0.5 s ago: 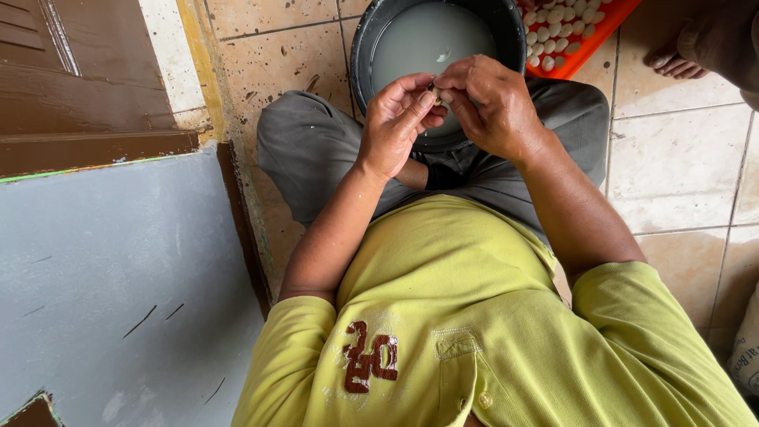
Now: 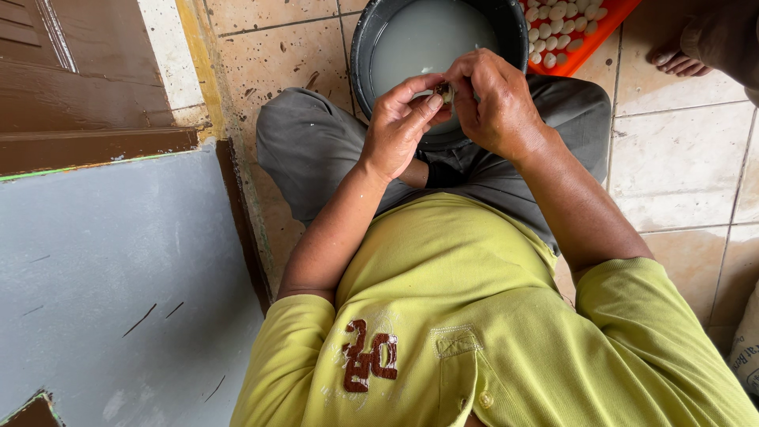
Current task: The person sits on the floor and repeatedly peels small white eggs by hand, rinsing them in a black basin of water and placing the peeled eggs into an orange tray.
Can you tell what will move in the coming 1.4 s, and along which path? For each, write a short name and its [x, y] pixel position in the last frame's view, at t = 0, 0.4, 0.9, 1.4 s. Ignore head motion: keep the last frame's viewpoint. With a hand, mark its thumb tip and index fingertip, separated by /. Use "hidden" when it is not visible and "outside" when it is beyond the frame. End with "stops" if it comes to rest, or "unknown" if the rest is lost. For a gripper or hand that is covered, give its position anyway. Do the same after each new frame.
right hand: [460, 79]/[455, 74] [472, 58]/[472, 56] [449, 83]/[448, 79] [464, 84]/[463, 77]

